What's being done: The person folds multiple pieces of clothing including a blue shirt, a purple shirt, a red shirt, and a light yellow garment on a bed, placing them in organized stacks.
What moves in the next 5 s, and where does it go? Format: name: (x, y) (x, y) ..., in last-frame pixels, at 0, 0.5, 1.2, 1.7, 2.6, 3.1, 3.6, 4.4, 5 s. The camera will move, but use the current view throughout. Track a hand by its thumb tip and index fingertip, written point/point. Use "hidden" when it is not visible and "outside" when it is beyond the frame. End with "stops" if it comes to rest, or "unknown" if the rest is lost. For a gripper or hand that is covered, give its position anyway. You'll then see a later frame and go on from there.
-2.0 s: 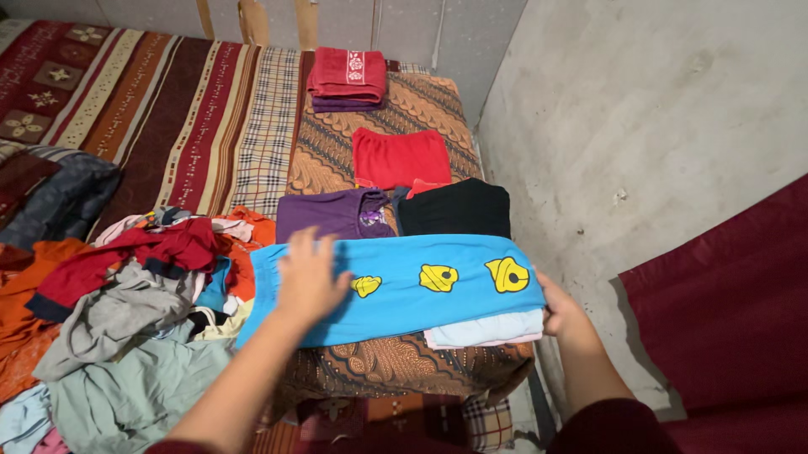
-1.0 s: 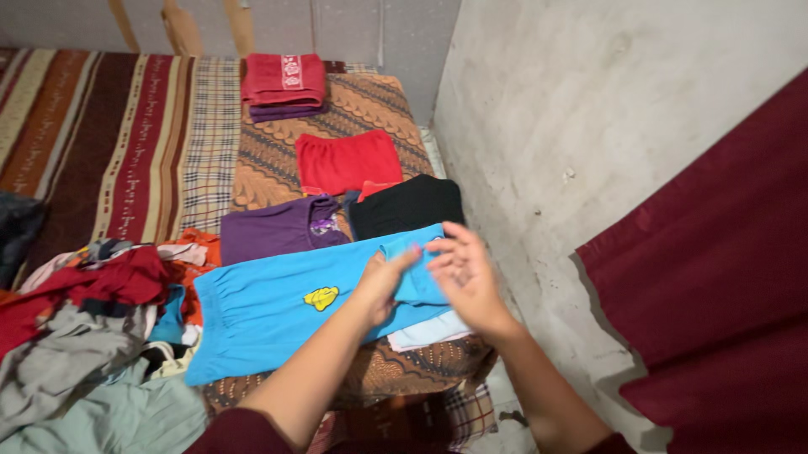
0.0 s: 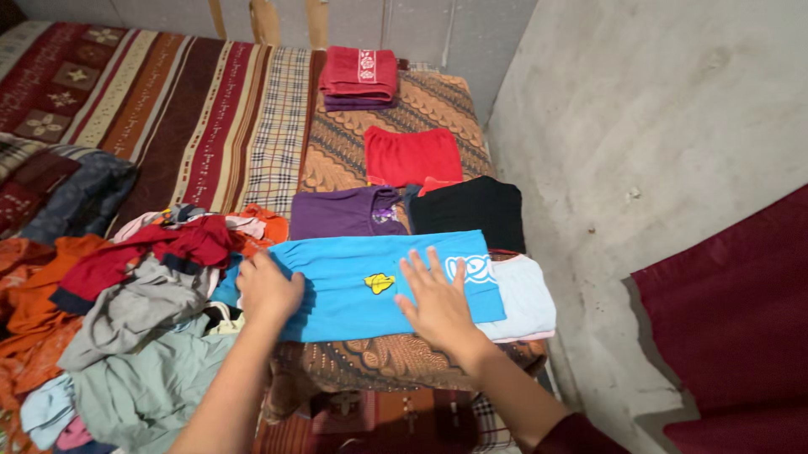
light blue pants with yellow bell prints: (369, 285) (393, 286) (419, 285) (445, 282) (355, 308) (362, 300) (372, 302) (409, 191) (426, 168)
left hand: (295, 272)/(262, 250) (306, 297)/(281, 277) (424, 284)/(429, 241) (442, 297)/(434, 256) (344, 288)/(338, 276) (347, 284)/(342, 255) (372, 276)/(367, 239) (380, 161)/(397, 175) (400, 172)/(398, 161)
right hand: (398, 300)/(404, 262) (346, 326)/(344, 287) (442, 268)/(436, 247) (475, 263)/(488, 266) (369, 291)/(365, 260) (392, 295)/(422, 272) (396, 296)/(407, 258) (445, 176)/(437, 164) (452, 162)/(454, 147)

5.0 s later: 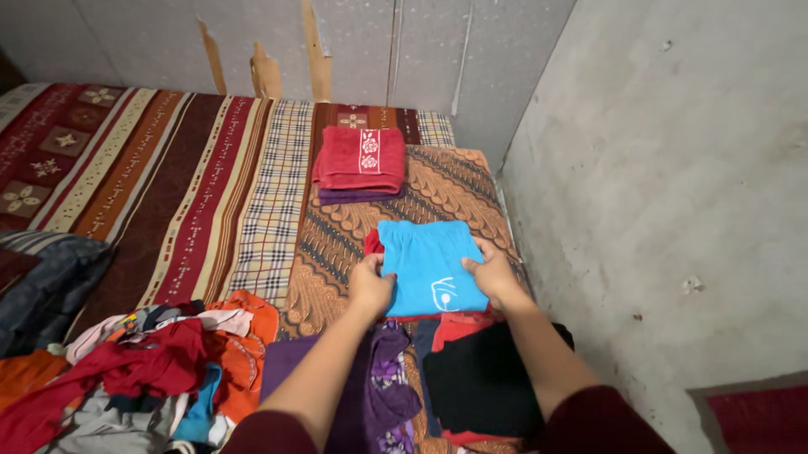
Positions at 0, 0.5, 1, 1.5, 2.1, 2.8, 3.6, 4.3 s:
light blue pants with yellow bell prints: (429, 267) (426, 264) (433, 259) (472, 261) (481, 259) stops
folded red shorts: (372, 243) (431, 272) (441, 273) (422, 274) stops
folded purple top: (347, 391) (347, 391) (347, 391) (347, 391) (326, 400) (352, 263) (339, 285) (344, 295)
left hand: (396, 276)/(394, 261) (392, 264)/(358, 263) (399, 266)/(389, 252) (404, 268)/(392, 255) (332, 377)/(337, 352) (317, 240)/(314, 246) (311, 344)/(305, 300) outside/(206, 445)
right hand: (461, 260)/(463, 239) (452, 263)/(472, 265) (462, 264)/(471, 254) (500, 263)/(527, 232) (377, 323)/(379, 303) (396, 210)/(386, 216) (370, 306)/(370, 276) outside/(222, 442)

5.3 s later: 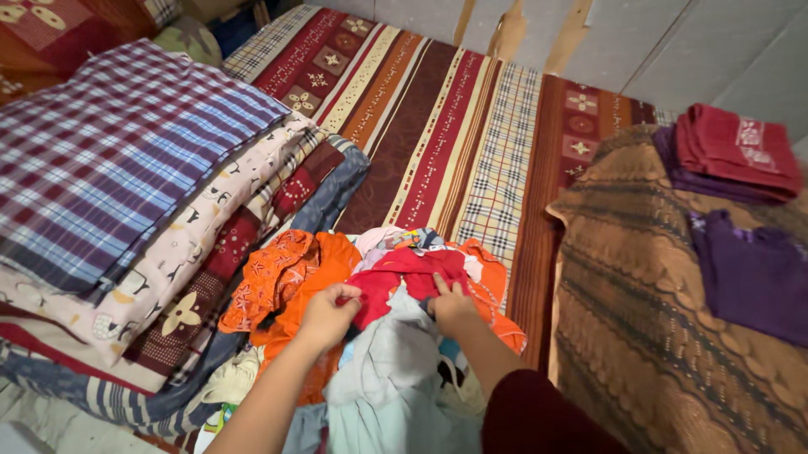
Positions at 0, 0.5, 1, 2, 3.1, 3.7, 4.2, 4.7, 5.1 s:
red pants with navy cuffs: (407, 275) (398, 272) (503, 306) (442, 396) outside outside outside outside outside
left hand: (358, 303)/(358, 297) (393, 302)/(389, 291) (471, 304)/(461, 301) outside outside outside outside outside outside
right hand: (443, 321)/(435, 317) (436, 298)/(424, 285) (686, 272)/(697, 246) outside outside outside outside outside outside

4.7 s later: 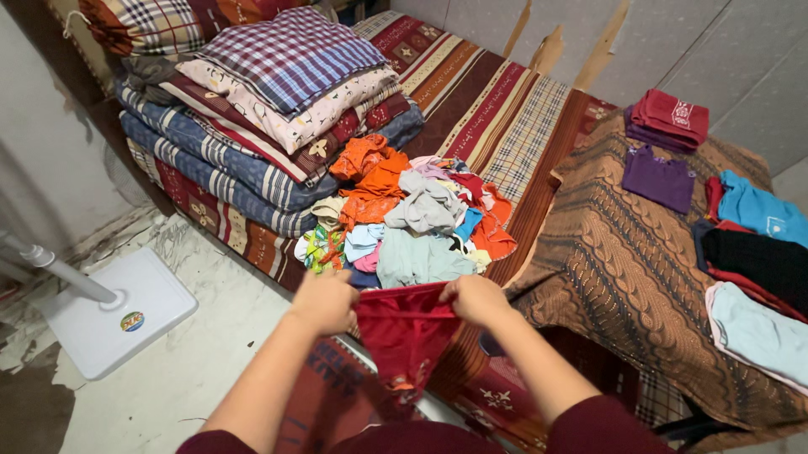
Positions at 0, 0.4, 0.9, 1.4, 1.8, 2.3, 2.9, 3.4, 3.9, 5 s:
red pants with navy cuffs: (404, 330) (402, 305) (383, 306) (419, 293) (443, 251) (484, 222) (676, 277) (696, 281) (706, 264) (682, 283)
left hand: (348, 317)/(353, 309) (364, 290)/(353, 284) (385, 268)/(390, 263) (410, 244)/(413, 259) (449, 197)/(446, 213) (440, 144)/(465, 159) (589, 225)/(595, 211) (618, 239)/(607, 228) (760, 248)/(748, 232) (597, 233)/(585, 237)
right hand: (461, 307)/(444, 300) (448, 299)/(458, 292) (410, 301)/(411, 277) (407, 281)/(398, 274) (466, 278)/(450, 286) (549, 252)/(522, 230) (793, 298)/(777, 282) outside outside outside

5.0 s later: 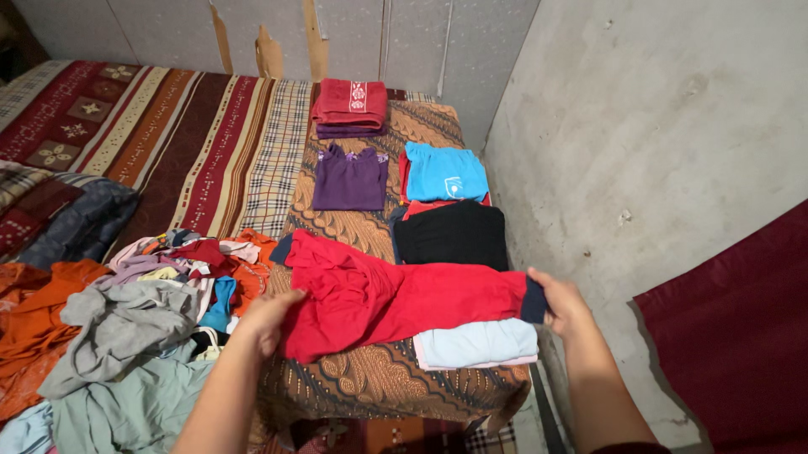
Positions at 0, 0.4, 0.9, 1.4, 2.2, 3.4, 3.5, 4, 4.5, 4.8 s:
left hand: (299, 290)/(294, 297) (318, 296)/(312, 279) (313, 307)/(309, 275) (313, 298)/(314, 282) (306, 299)/(311, 294) (296, 298)/(308, 302) (298, 298)/(310, 305) (299, 297)/(309, 299) (298, 297)/(308, 299) (305, 281)/(315, 296)
right hand: (532, 271)/(527, 283) (522, 276)/(525, 298) (528, 254)/(529, 256) (483, 281)/(490, 268) (330, 252)/(346, 234) (503, 254)/(502, 245) (496, 257)/(500, 245) (510, 258)/(506, 259) (500, 265)/(497, 271) (515, 256)/(526, 257)

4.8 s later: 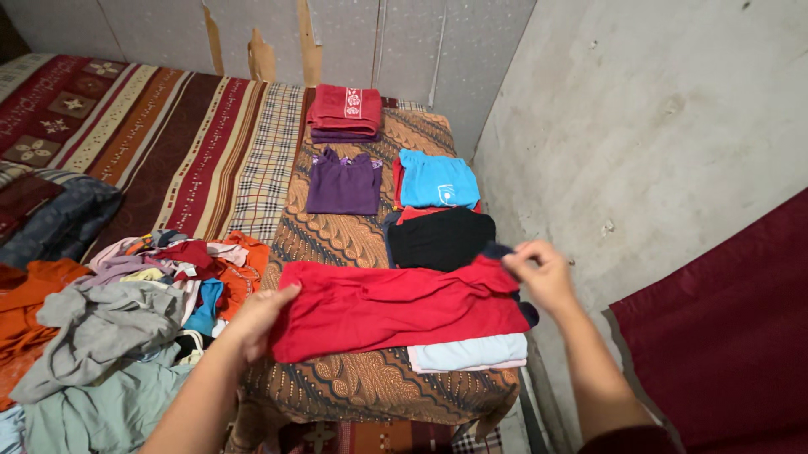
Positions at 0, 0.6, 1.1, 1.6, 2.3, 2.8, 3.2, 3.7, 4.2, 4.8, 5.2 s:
red pants with navy cuffs: (398, 308) (399, 305) (399, 292) (408, 303) (403, 309) (399, 312) (396, 315) (402, 316) (397, 317) (369, 313) (372, 314)
left hand: (297, 285)/(306, 299) (289, 288)/(300, 298) (284, 268)/(298, 260) (289, 291)/(286, 274) (290, 284)/(285, 271) (369, 302)/(365, 276) (344, 303)/(327, 267) (296, 293)/(266, 271) (307, 312)/(296, 293) (304, 317)/(305, 275) (306, 317)/(306, 272)
right hand: (504, 263)/(515, 264) (526, 266)/(523, 274) (531, 248)/(521, 246) (545, 279)/(537, 278) (536, 278)/(542, 276) (414, 302)/(417, 276) (479, 309)/(481, 286) (521, 303)/(503, 308) (503, 279)/(511, 272) (419, 286)/(417, 278) (416, 341)/(431, 275)

